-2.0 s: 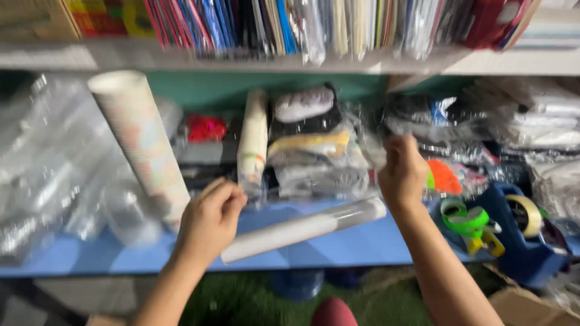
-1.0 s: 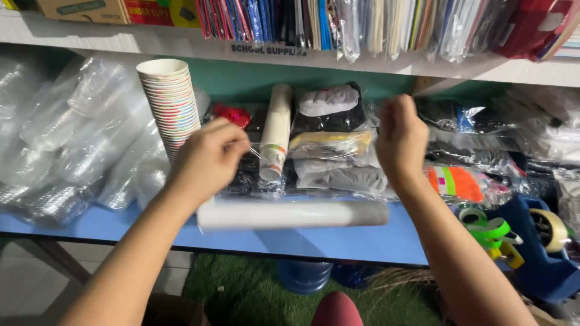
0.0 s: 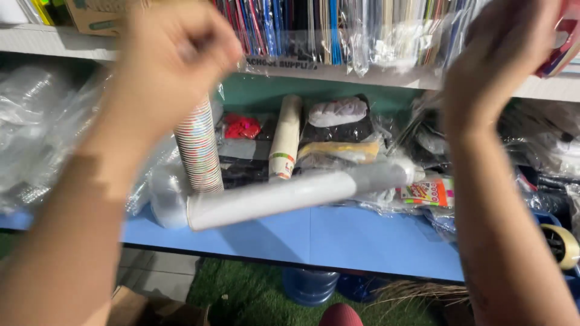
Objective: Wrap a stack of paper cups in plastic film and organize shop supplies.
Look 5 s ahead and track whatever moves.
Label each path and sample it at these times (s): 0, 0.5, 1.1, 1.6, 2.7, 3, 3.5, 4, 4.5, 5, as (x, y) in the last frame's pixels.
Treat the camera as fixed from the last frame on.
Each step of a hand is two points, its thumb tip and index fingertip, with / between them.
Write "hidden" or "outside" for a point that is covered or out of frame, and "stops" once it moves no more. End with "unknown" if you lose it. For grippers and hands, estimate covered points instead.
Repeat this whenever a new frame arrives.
roll of clear plastic film: (302, 194) (288, 154) (285, 233) (286, 191) (247, 221) (274, 224) (267, 247) (240, 236) (219, 240) (227, 274)
left hand: (247, 76)/(243, 74) (220, 26)/(217, 28) (223, 94)/(220, 90) (215, 49)/(209, 51) (189, 84)/(184, 79) (169, 51)/(163, 46) (149, 81)/(147, 81) (149, 71)/(134, 75) (114, 54)/(111, 48) (128, 72)/(128, 64)
right hand: (470, 29)/(462, 39) outside (418, 32)/(410, 40) outside/(433, 6) (388, 4)/(382, 13) outside outside/(357, 3) (349, 14)/(348, 28) (351, 9)/(343, 13) (359, 5)/(352, 11)

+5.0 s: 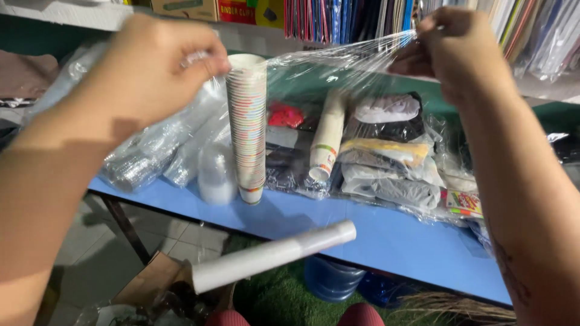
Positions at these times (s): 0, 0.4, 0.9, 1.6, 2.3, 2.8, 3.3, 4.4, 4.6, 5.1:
roll of clear plastic film: (275, 256) (256, 224) (253, 262) (247, 221) (275, 235) (283, 232) (322, 248) (339, 275) (334, 272) (330, 270)
left hand: (221, 62)/(221, 56) (202, 33)/(196, 27) (210, 60)/(203, 55) (263, 85)/(260, 88) (262, 95)/(263, 96) (342, 130)/(343, 135) (433, 155)/(435, 156) (499, 298)/(502, 294) (507, 310)/(509, 300) (494, 315)/(493, 302)
right hand: (435, 12)/(426, 18) outside (386, 17)/(379, 27) (388, 58)/(382, 67) (325, 40)/(322, 46) (405, 77)/(399, 82) (483, 121)/(480, 124) (468, 174)/(466, 171) (467, 169)/(464, 160) (469, 165)/(468, 162)

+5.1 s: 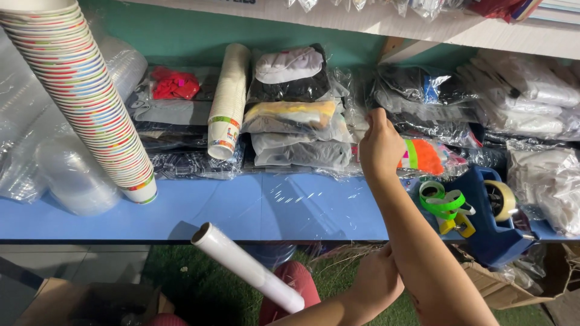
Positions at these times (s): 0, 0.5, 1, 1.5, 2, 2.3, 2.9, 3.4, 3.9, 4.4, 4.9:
roll of clear plastic film: (248, 268) (250, 265) (255, 266) (236, 270) (212, 256) (205, 258) (181, 257) (166, 255) (159, 256) (145, 256) (150, 243)
left hand: (406, 266)/(405, 254) (400, 293)/(401, 276) (375, 304)/(378, 295) (260, 272)/(230, 270) (218, 275)/(224, 260) (209, 275)/(210, 268) (183, 256)/(196, 244) (178, 244)/(165, 229) (179, 235)/(151, 203) (174, 228)/(153, 190) (171, 217)/(152, 182)
right hand: (371, 123)/(370, 120) (367, 155)/(366, 153) (362, 171)/(360, 167) (360, 171)/(360, 169) (365, 171)/(365, 169) (374, 168)/(375, 166) stops

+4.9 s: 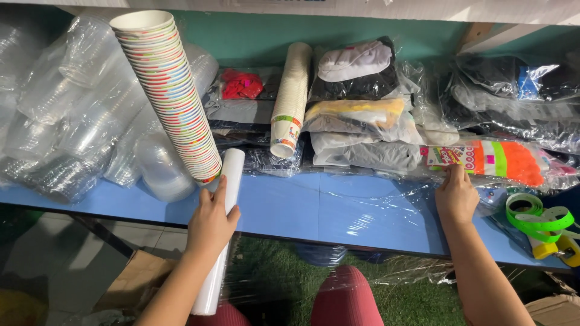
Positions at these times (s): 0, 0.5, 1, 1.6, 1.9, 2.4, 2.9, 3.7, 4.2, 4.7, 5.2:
roll of clear plastic film: (219, 231) (225, 213) (225, 212) (230, 212) stops
tall stack of colorful paper cups: (175, 98) (175, 98) (175, 98) (175, 98) (175, 98) (175, 98) (170, 96) (172, 94) (182, 74) (277, 114) (312, 119)
left hand: (237, 209)/(222, 176) (242, 192)/(230, 168) (241, 194)/(230, 170) (250, 200)/(248, 175) (255, 203)/(250, 180) (240, 180)/(211, 160) (223, 160)/(158, 137) (217, 156)/(159, 135) (240, 158)/(171, 120) (296, 195)/(253, 149) (288, 194)/(261, 141)
right hand: (448, 172)/(451, 169) (451, 171)/(454, 170) (457, 177)/(463, 168) (450, 175)/(456, 166) stops

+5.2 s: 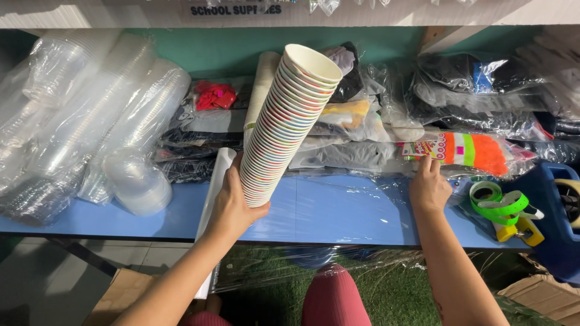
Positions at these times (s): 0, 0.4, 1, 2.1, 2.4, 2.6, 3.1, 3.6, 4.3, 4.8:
tall stack of colorful paper cups: (285, 127) (327, 159) (321, 209) (317, 208) (318, 208) (320, 208) (312, 209) (321, 209) (328, 206) (333, 207)
left hand: (268, 202)/(236, 152) (268, 209)/(269, 155) (278, 219)/(313, 188) (375, 237)/(399, 202) (376, 237)/(401, 201) (376, 237)/(396, 198) (292, 221)/(278, 187) (227, 216)/(227, 196) (223, 211)/(225, 193) (239, 212)/(244, 204)
right hand: (422, 170)/(426, 161) (424, 172)/(426, 161) (423, 171)/(426, 160) (432, 166)/(428, 161) (468, 151)/(452, 156) (446, 163)/(444, 159) (353, 243)/(351, 185) (300, 238)/(289, 182) (306, 230)/(294, 182) (303, 229)/(297, 185)

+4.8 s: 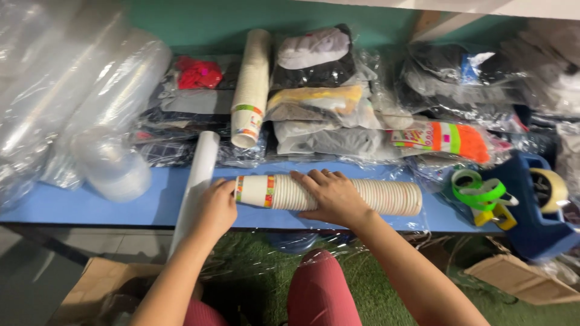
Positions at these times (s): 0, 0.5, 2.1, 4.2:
tall stack of colorful paper cups: (328, 195) (325, 195) (310, 196) (310, 196)
left hand: (231, 198)/(236, 190) (238, 199)/(235, 182) (290, 219)/(278, 177) (297, 218)/(291, 190)
right hand: (300, 216)/(295, 171) (299, 221)/(291, 169) outside (543, 209)/(542, 204)

